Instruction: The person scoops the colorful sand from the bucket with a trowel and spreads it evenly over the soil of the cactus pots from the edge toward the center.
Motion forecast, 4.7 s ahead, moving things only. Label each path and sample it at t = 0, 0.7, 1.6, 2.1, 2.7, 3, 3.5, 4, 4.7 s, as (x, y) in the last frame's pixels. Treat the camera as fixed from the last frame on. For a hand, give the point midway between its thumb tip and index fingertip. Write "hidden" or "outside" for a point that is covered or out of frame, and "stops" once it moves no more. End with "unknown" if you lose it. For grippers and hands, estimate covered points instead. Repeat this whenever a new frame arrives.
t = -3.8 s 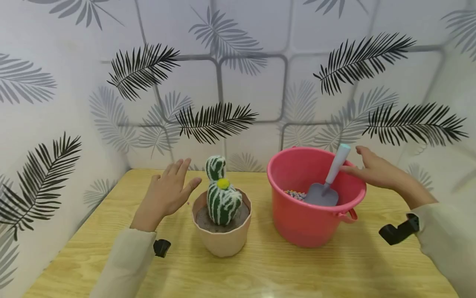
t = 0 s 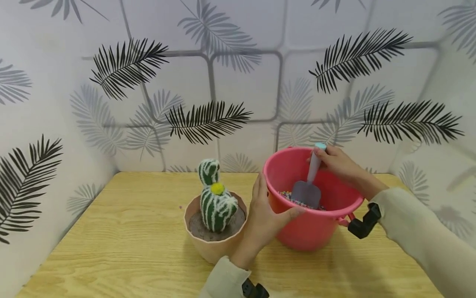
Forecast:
light blue trowel: (310, 180) (315, 187) (316, 175) (317, 165) (309, 162) (304, 157) (294, 150) (278, 148) (261, 155)
left hand: (282, 181) (280, 182) (281, 183) (279, 183) (283, 199) (275, 208) (255, 222) (211, 222) (198, 209)
right hand: (308, 151) (308, 156) (315, 142) (318, 129) (309, 128) (305, 126) (297, 117) (283, 116) (270, 123)

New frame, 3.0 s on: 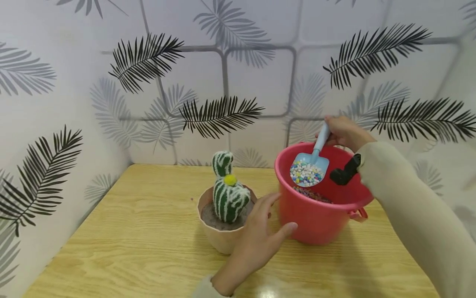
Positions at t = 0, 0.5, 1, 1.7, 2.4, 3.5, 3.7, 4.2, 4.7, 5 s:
light blue trowel: (315, 154) (306, 146) (290, 144) (272, 150) (265, 158) (260, 163) (258, 163) (261, 158) (259, 161) (271, 149)
left hand: (287, 201) (267, 214) (224, 213) (211, 201) (220, 204) unknown
right hand: (317, 122) (310, 114) (295, 112) (282, 119) (275, 125) (264, 127) (262, 124) (265, 120) (265, 122) (282, 111)

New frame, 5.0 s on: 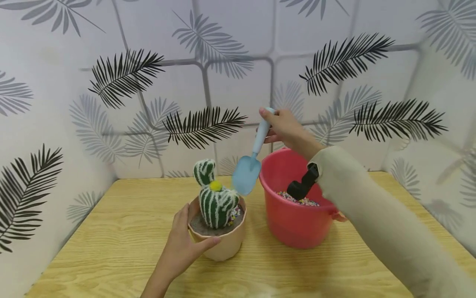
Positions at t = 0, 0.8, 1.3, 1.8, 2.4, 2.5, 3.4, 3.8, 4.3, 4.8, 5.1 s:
light blue trowel: (254, 156) (306, 146) (311, 155) (309, 164) (315, 165) (317, 166) (312, 173) (307, 172) (307, 174) (305, 181) (305, 182)
left hand: (208, 212) (206, 212) (206, 213) (205, 220) (229, 226) (235, 224) (268, 194) (270, 185) (276, 180) stops
right hand: (261, 118) (314, 107) (316, 119) (312, 128) (314, 130) (315, 131) (309, 141) (303, 145) (303, 147) (300, 153) (300, 153)

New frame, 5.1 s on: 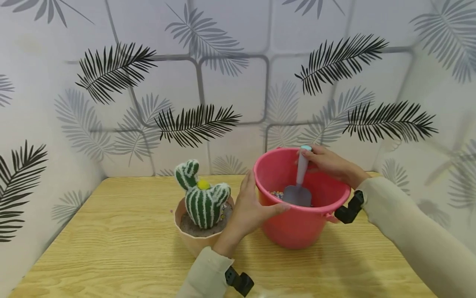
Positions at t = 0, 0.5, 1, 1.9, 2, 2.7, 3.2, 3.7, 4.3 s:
light blue trowel: (299, 182) (303, 187) (302, 186) (306, 180) (307, 178) (310, 167) (309, 165) (307, 163) (298, 157)
left hand: (270, 180) (270, 180) (271, 180) (271, 180) (270, 180) (269, 184) (266, 190) (266, 197) (255, 202)
right hand: (295, 153) (295, 155) (297, 154) (303, 148) (303, 146) (310, 135) (309, 134) (309, 131) (299, 127)

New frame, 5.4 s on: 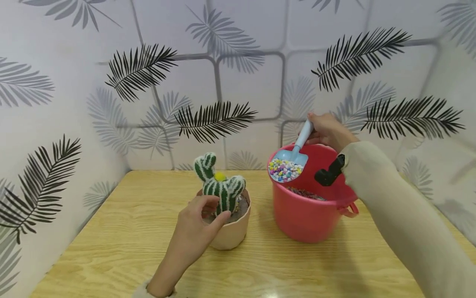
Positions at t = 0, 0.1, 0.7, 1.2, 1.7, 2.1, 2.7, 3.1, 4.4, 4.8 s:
light blue trowel: (295, 151) (294, 150) (282, 152) (275, 153) (268, 155) (261, 159) (260, 161) (258, 164) (254, 167) (258, 161)
left hand: (228, 201) (224, 201) (210, 201) (208, 198) (210, 195) (212, 199) (215, 201) stops
right hand: (301, 122) (300, 122) (289, 123) (284, 123) (278, 124) (270, 127) (269, 128) (266, 130) (257, 131) (260, 126)

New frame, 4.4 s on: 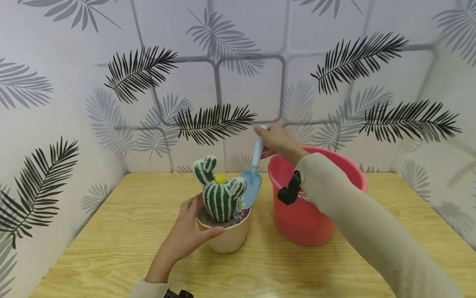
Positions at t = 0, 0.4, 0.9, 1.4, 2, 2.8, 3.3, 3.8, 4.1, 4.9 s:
light blue trowel: (254, 169) (258, 163) (254, 170) (259, 163) (257, 161) (273, 147) (292, 141) (306, 144) (310, 146) (315, 154)
left hand: (216, 204) (216, 204) (218, 205) (217, 204) (216, 206) (212, 206) (213, 210) (227, 216) (233, 219) (251, 218)
right hand: (257, 133) (260, 128) (253, 134) (257, 128) (257, 125) (279, 109) (297, 102) (310, 104) (311, 109) (314, 117)

